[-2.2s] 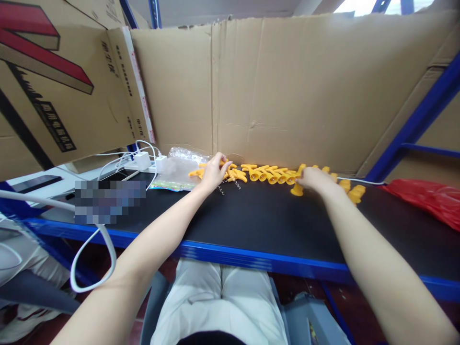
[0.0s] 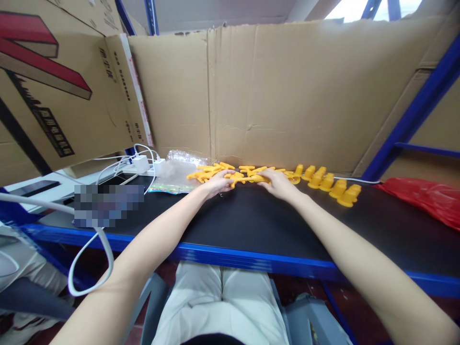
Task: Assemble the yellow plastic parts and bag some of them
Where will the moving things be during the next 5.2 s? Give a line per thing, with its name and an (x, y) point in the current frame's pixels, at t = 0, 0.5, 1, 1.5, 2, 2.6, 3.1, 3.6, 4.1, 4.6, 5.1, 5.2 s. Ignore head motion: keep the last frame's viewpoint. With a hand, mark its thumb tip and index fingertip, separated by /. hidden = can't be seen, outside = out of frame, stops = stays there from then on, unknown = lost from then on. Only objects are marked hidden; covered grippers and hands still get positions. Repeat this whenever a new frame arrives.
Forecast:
left hand: (235, 181)/(237, 173) (233, 187)/(235, 175) (234, 188)/(234, 180) (232, 187)/(233, 179) (231, 185)/(233, 178) (231, 185)/(232, 178) (230, 186)/(232, 179) (231, 187)/(232, 179) (231, 186)/(232, 179) (240, 190)/(239, 184) (239, 188)/(238, 180) (240, 188)/(238, 179)
right hand: (259, 182)/(255, 175) (256, 185)/(252, 179) (255, 187)/(250, 180) (260, 187)/(256, 174) (259, 182)/(257, 175) (262, 169)/(259, 187) (255, 177)/(260, 185) (255, 183)/(257, 178) (256, 177)/(258, 185) (263, 171)/(263, 182) (259, 172)/(265, 185) (258, 171)/(263, 185)

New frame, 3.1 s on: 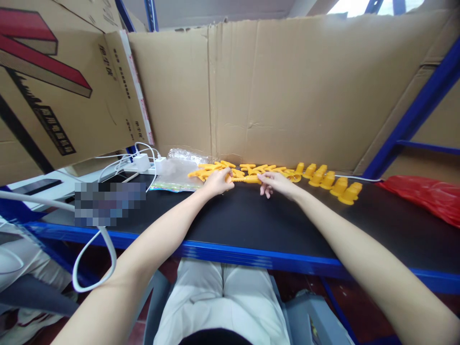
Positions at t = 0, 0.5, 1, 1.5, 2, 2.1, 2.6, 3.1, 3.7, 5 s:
left hand: (231, 184)/(233, 177) (232, 185)/(233, 178) (232, 184)/(233, 178) (241, 188)/(240, 182) (240, 186)/(239, 178) (241, 186)/(239, 177) (247, 184)/(240, 178) stops
right hand: (256, 175)/(261, 183) (256, 181)/(258, 176) (257, 175)/(259, 183) (264, 169)/(264, 180) (260, 170)/(266, 183) (259, 169)/(263, 183) (263, 170)/(269, 182) (263, 172)/(266, 184) (264, 171)/(270, 182) (262, 174)/(261, 184)

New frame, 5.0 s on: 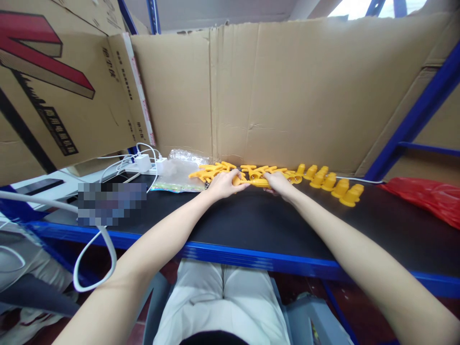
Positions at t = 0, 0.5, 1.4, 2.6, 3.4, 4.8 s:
yellow plastic corkscrew sleeve: (261, 183) (262, 184) (257, 180) (261, 171) (263, 161) (245, 174)
yellow T-handle corkscrew: (239, 181) (241, 181) (237, 180) (238, 167) (251, 155) (239, 168)
left hand: (249, 185)/(241, 178) (249, 187)/(242, 177) (242, 186)/(236, 177) (241, 171)/(234, 161) (229, 186)/(231, 190) (228, 174)/(228, 167)
right hand: (263, 175)/(262, 185) (262, 176)/(265, 186) (254, 186)/(253, 180) (260, 178)/(259, 169) (256, 165)/(262, 161) (243, 178)/(244, 170)

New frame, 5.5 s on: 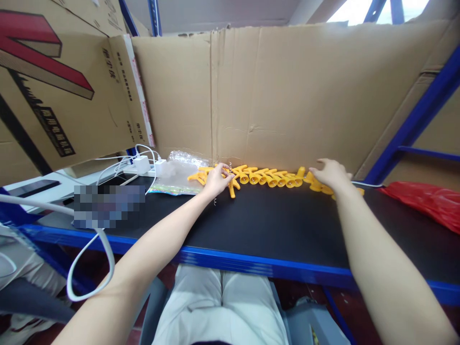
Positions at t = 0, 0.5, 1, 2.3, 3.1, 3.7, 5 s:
yellow plastic corkscrew sleeve: (350, 201) (350, 201) (322, 197) (261, 185) (258, 181) stops
left hand: (233, 176)/(230, 170) (238, 189)/(236, 191) (238, 187)/(238, 186) (237, 188)/(241, 186) (236, 186)/(237, 182) (235, 185)/(236, 182) (241, 184)/(237, 178)
right hand: (310, 167)/(317, 160) (341, 188)/(349, 185) (312, 186)/(322, 192) (261, 189)/(257, 182) (263, 186)/(260, 177) (261, 184)/(262, 184) (262, 182)/(260, 181)

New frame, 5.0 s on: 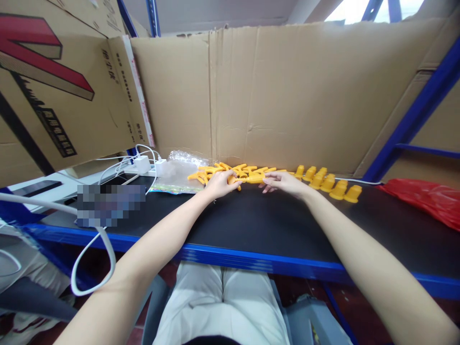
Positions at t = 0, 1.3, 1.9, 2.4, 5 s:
yellow plastic corkscrew sleeve: (255, 179) (255, 179) (255, 179) (275, 164) hidden
yellow T-handle corkscrew: (239, 181) (237, 181) (237, 180) (256, 161) hidden
left hand: (241, 182)/(237, 177) (237, 174)/(234, 182) (237, 176)/(235, 182) (230, 185)/(236, 177) (233, 189)/(237, 179)
right hand: (262, 181)/(259, 179) (261, 180)/(259, 180) (260, 177)/(258, 182) (277, 163)/(281, 165) (339, 187)/(341, 183)

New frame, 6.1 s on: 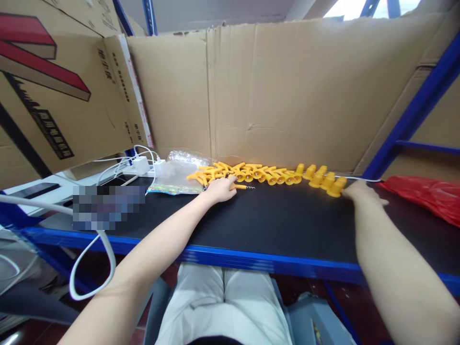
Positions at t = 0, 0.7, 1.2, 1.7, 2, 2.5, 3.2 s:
yellow plastic corkscrew sleeve: (345, 193) (322, 190) (303, 188) (274, 184) (268, 185) (264, 183) (268, 188)

